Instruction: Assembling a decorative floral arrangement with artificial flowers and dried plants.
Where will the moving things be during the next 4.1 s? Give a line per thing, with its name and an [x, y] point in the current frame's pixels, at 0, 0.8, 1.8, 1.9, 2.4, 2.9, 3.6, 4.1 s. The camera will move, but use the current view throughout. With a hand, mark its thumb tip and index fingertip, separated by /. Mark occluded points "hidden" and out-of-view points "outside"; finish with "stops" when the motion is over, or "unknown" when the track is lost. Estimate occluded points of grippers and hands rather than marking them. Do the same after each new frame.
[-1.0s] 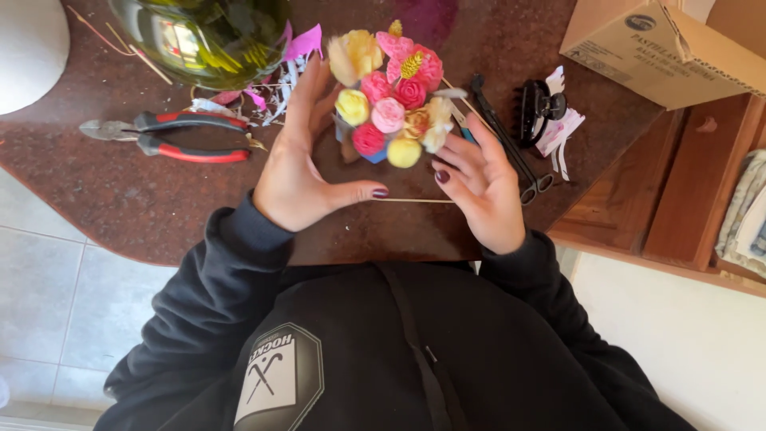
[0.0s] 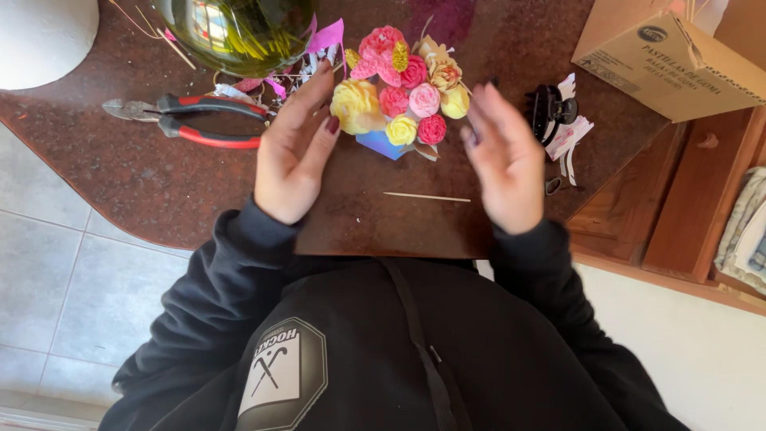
left hand: [337, 128]/[323, 69] [352, 127]/[344, 86] [368, 77]/[387, 56] [367, 79]/[386, 55] [360, 73]/[376, 40] [371, 102]/[378, 77] [355, 86]/[360, 31] [345, 85]/[341, 24]
right hand: [471, 143]/[491, 89] [466, 114]/[463, 81] [414, 113]/[409, 76] [413, 115]/[408, 76] [463, 105]/[463, 53] [482, 101]/[486, 62] [423, 81]/[421, 41] [394, 70]/[378, 31]

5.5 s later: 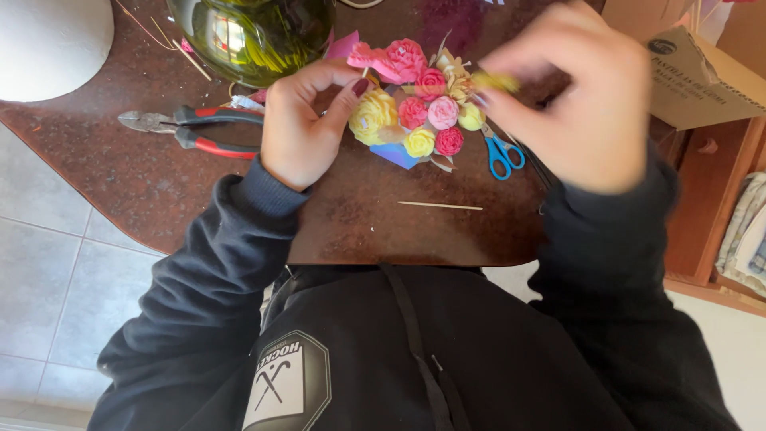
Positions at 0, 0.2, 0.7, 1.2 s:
pink flower on a stick: [370, 59] [366, 53] [295, 110] [331, 115]
yellow dried grass stem: [492, 83] [487, 185] [449, 186] [449, 186]
left hand: [361, 90]/[367, 86] [360, 87]/[365, 77] [314, 138]/[323, 135] [331, 141]/[336, 126]
right hand: [491, 92]/[498, 77] [490, 193]/[494, 175] [448, 211]/[454, 207] [455, 223]/[459, 217]

